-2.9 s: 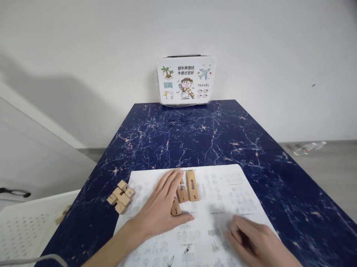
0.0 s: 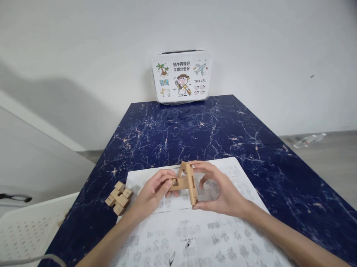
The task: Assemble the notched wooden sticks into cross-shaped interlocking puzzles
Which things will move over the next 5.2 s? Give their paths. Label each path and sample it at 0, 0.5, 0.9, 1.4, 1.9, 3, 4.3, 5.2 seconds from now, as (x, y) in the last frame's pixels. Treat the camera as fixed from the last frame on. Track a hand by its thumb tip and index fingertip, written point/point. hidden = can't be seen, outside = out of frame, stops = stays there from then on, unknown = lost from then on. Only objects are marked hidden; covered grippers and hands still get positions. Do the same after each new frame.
flat notched wooden piece: (180, 183) (181, 185) (182, 185) (189, 188) (189, 188) (179, 189) (197, 181) (177, 169)
flat notched wooden piece: (183, 170) (181, 172) (179, 172) (180, 174) (179, 171) (178, 173) (176, 179) (176, 183)
flat wooden piece with oval slot: (192, 184) (189, 186) (187, 187) (186, 190) (183, 190) (187, 183) (187, 184) (168, 173)
left hand: (174, 180)/(176, 178) (174, 181)/(177, 180) (175, 181)/(176, 182) (176, 183)/(177, 185) (177, 184)/(177, 187) (166, 181)/(175, 181) (175, 183)/(173, 182) (165, 172)/(169, 176)
right hand: (192, 210)/(191, 169) (190, 212)/(189, 172) (188, 211)/(188, 175) (188, 212)/(186, 180) (187, 212)/(185, 182) (193, 182)/(191, 186) (191, 190)/(188, 182) (182, 196)/(179, 172)

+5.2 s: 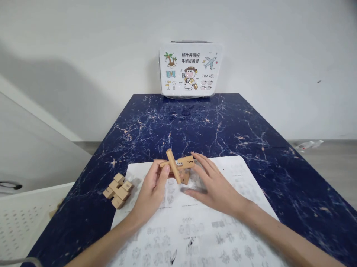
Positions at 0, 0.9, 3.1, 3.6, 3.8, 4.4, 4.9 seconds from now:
flat notched wooden piece: (183, 162) (181, 175) (175, 231) (173, 245) (167, 259) outside (230, 211)
flat notched wooden piece: (184, 176) (185, 189) (192, 214) (192, 227) (191, 242) (182, 257) (243, 205)
flat wooden piece with oval slot: (173, 166) (202, 167) (183, 221) (183, 231) (179, 242) (171, 254) (235, 214)
left hand: (171, 164)/(174, 169) (176, 168)/(177, 183) (188, 208)/(181, 212) unknown
right hand: (186, 192)/(184, 166) (207, 181)/(204, 160) (191, 251)/(181, 200) (193, 266)/(178, 220) (191, 266)/(172, 230) outside/(165, 247) (241, 249)/(242, 192)

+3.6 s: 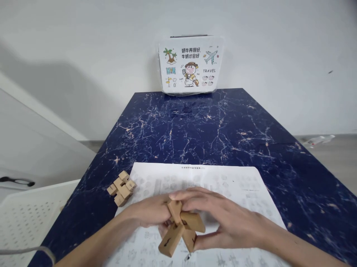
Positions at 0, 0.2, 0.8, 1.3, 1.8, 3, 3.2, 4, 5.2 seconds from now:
flat notched wooden piece: (172, 238) (166, 251) (158, 264) (228, 205) (250, 172) (246, 153) stops
flat notched wooden piece: (191, 221) (190, 236) (180, 250) (240, 199) (252, 172) (243, 151) stops
flat wooden piece with oval slot: (182, 225) (179, 236) (167, 249) (233, 214) (250, 172) (245, 155) stops
short notched wooden stick: (118, 183) (118, 183) (118, 183) (118, 183) (118, 183) (118, 183) (119, 180) (175, 174) (187, 174)
short notched wooden stick: (126, 192) (126, 192) (126, 192) (126, 192) (126, 192) (126, 192) (126, 188) (183, 180) (207, 172)
short notched wooden stick: (122, 188) (122, 188) (122, 188) (122, 188) (122, 188) (122, 188) (123, 184) (179, 177) (193, 182)
right hand: (191, 258)/(177, 214) (189, 258)/(170, 224) outside/(163, 239) (239, 243)/(239, 187) (250, 185)/(255, 161) (225, 184)/(223, 168) (202, 183)/(198, 175) (208, 166)/(204, 164) (205, 184)/(203, 159)

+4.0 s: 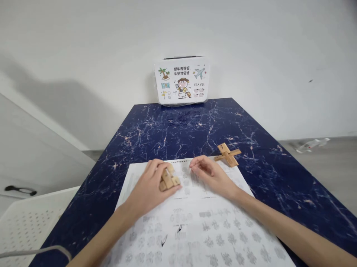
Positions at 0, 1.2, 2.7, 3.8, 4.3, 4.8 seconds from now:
short notched wooden stick: (166, 177) (176, 177) hidden hidden (157, 160) (160, 160)
short notched wooden stick: (173, 182) (193, 174) hidden (172, 174) (167, 159) (170, 160)
short notched wooden stick: (169, 179) (181, 183) stops
left hand: (178, 185)/(172, 170) (181, 190)/(177, 165) (177, 203)/(175, 184) (170, 165)/(177, 176) (162, 158)/(166, 164) (165, 160)/(168, 168)
right hand: (193, 168)/(191, 167) (191, 184)/(188, 162) (190, 194)/(162, 191) (176, 172)/(164, 160) (179, 173)/(173, 146) (187, 187)/(183, 179)

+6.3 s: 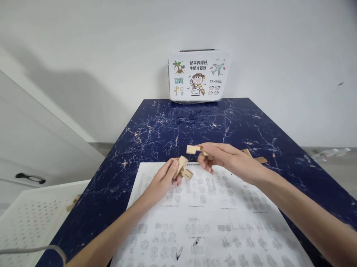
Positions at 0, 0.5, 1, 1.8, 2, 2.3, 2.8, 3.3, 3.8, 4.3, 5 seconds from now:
short notched wooden stick: (180, 166) (179, 166) (178, 166) (179, 167) (180, 166) (178, 164) (180, 163) (182, 163) (179, 167) (179, 167) (185, 181)
short notched wooden stick: (187, 174) (185, 175) (185, 174) (186, 173) (186, 173) (184, 170) (187, 169) (184, 171) (185, 171) (180, 169) (186, 182)
short notched wooden stick: (197, 151) (187, 156) (188, 158) (189, 160) (190, 159) (189, 156) (186, 163) (188, 166) (189, 165) (186, 170) (187, 178)
left hand: (181, 160)/(185, 168) (178, 160)/(184, 169) (178, 160)/(184, 167) (178, 161)/(183, 164) (179, 160)/(184, 164) (178, 158)/(181, 164) (179, 160)/(182, 162) (180, 164)/(185, 160) (194, 181)/(184, 155) (188, 180)/(184, 155) (191, 192)/(191, 160)
right hand: (202, 145)/(197, 161) (188, 161)/(181, 156) (187, 165)/(185, 159) (185, 166)/(196, 168) (186, 165)/(193, 167) (192, 148)/(180, 161) (187, 161)/(184, 159) (183, 169)/(187, 163) (186, 161)/(185, 164) (184, 169)/(183, 162) (189, 164)/(194, 178)

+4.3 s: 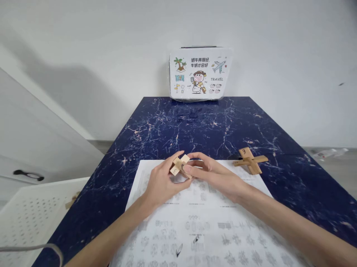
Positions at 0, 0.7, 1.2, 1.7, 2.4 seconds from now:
short notched wooden stick: (180, 165) (185, 178) (193, 185) (278, 195) (278, 196)
short notched wooden stick: (181, 167) (187, 180) (195, 187) (280, 197) (280, 198)
short notched wooden stick: (186, 168) (187, 176) (196, 184) (284, 196) (285, 196)
left hand: (188, 177)/(184, 153) (191, 189)/(191, 157) (195, 197)/(192, 156) (192, 188)/(198, 175) (152, 232)/(154, 220)
right hand: (184, 167)/(184, 160) (190, 162)/(194, 176) (199, 177)/(206, 191) (300, 197)/(285, 203) (267, 238)/(260, 245)

